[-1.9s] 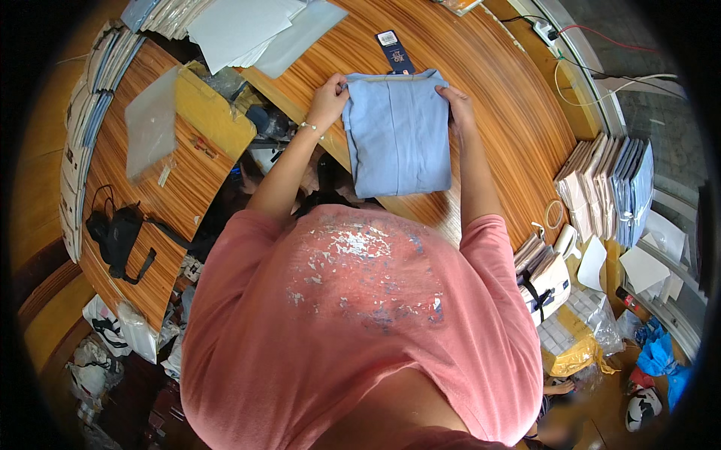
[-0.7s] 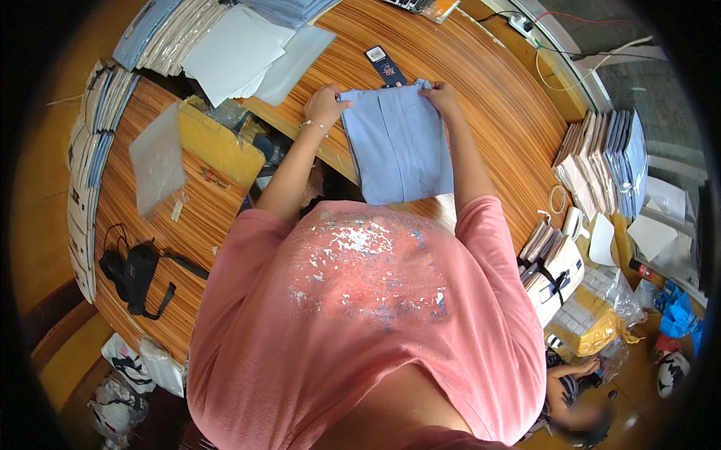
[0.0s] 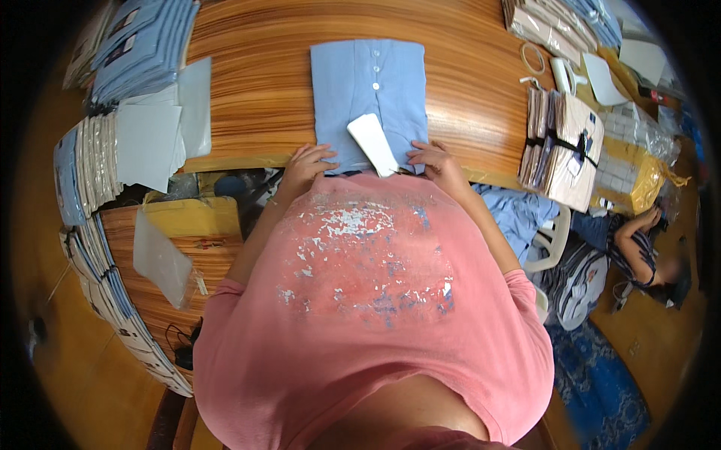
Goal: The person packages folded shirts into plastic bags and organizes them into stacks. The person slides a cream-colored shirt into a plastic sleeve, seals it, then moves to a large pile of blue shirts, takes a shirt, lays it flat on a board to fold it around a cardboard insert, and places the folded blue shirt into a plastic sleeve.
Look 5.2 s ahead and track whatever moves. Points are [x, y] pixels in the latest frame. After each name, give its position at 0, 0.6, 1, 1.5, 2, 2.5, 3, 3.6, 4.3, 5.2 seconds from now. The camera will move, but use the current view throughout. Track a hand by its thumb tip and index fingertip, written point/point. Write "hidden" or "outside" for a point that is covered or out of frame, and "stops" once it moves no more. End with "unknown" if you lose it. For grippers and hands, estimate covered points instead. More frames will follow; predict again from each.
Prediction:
navy and white hang tag: [373, 144] [373, 144] [373, 145] [373, 142] [433, 165] [324, 109] [326, 106] [337, 109] stops
small thread snips: hidden hidden hidden hidden hidden hidden hidden [489, 80] [395, 97] [388, 94]
left hand: [317, 165]/[334, 157] [328, 164]/[324, 159] [343, 152]/[343, 145] [347, 157]/[351, 150] [354, 167]/[356, 160] [359, 160]/[349, 148] [360, 114]/[361, 98] [363, 82]/[361, 77] [366, 78]/[361, 76] [374, 64]/[370, 64]
right hand: [438, 162]/[422, 155] [415, 153]/[417, 157] [383, 155]/[397, 140] [382, 165]/[387, 129] [425, 188]/[413, 146] [447, 65]/[461, 47] [490, 72]/[507, 63] [477, 79]/[493, 74] [395, 102]/[398, 88] [385, 101]/[391, 92]

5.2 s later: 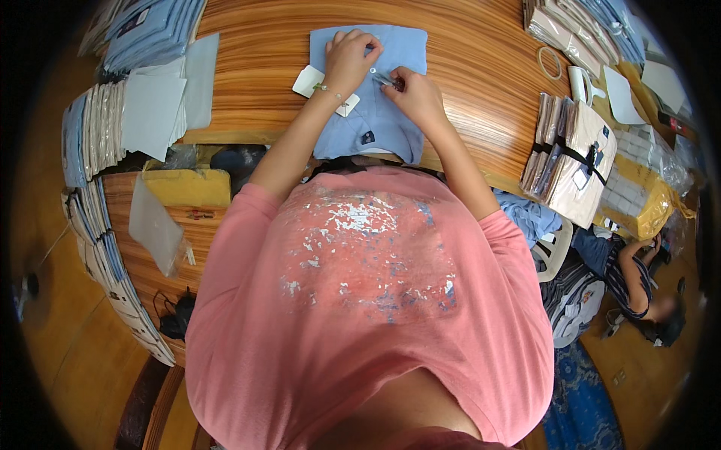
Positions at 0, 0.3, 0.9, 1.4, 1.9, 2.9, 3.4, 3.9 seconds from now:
navy and white hang tag: [322, 89] [322, 89] [322, 89] [322, 89] [322, 89] [333, 97] [373, 82] [395, 74]
small thread snips: [386, 80] [405, 80] [384, 56] [487, 81] [422, 56] [508, 81] [514, 90] [514, 90]
left hand: [379, 50]/[376, 49] [381, 46]/[375, 44] [377, 40]/[365, 34] [328, 88]/[334, 77] [381, 22]/[376, 20] [322, 97]/[333, 82] [310, 93]/[314, 75] [311, 140]/[311, 116]
right hand: [387, 88]/[394, 79] [401, 87]/[408, 79] [384, 63]/[390, 57] [477, 80]/[486, 81] [417, 62]/[427, 56] [498, 76]/[513, 76] [379, 86]/[379, 71] [402, 81]/[407, 59]

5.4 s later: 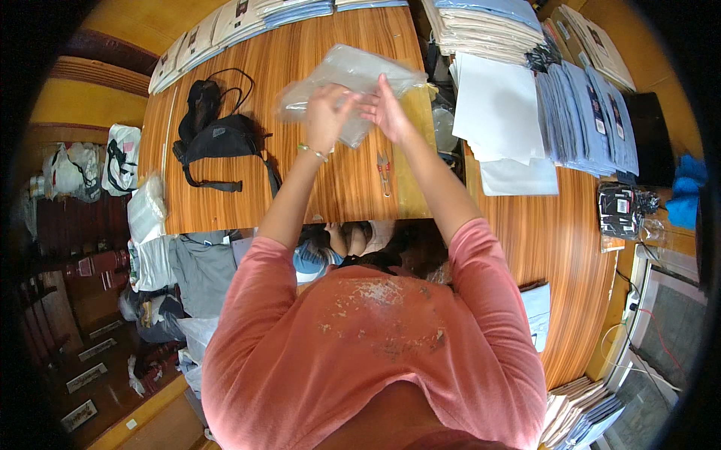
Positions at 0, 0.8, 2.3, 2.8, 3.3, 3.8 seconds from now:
folded light blue shirt: [535, 317] [535, 317] [500, 320] [503, 322] [497, 312] [497, 309]
clear plastic sleeve: [349, 92] [580, 263] [569, 301] [555, 308] [512, 309] [502, 311]
left hand: [360, 100]/[353, 98] [556, 228]/[554, 226] [536, 286]/[539, 280] [529, 286]/[530, 280] [472, 295]/[474, 287] [451, 297]/[449, 294]
right hand: [375, 82]/[364, 84] [577, 294]/[576, 277] [531, 340]/[528, 340] [525, 343]/[523, 341] [474, 355]/[473, 354] [461, 360]/[459, 362]

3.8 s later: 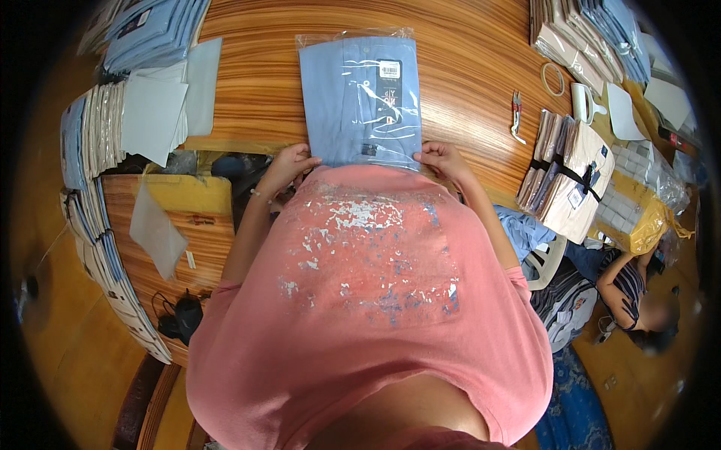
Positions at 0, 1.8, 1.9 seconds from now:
folded light blue shirt: [360, 103] [394, 38] [394, 38]
clear plastic sleeve: [359, 99] [388, 55] [388, 56]
left hand: [320, 166]/[322, 165] [371, 112]/[378, 98] [373, 111]/[380, 98]
right hand: [415, 162]/[419, 165] [392, 91]/[386, 78] [393, 89]/[388, 74]

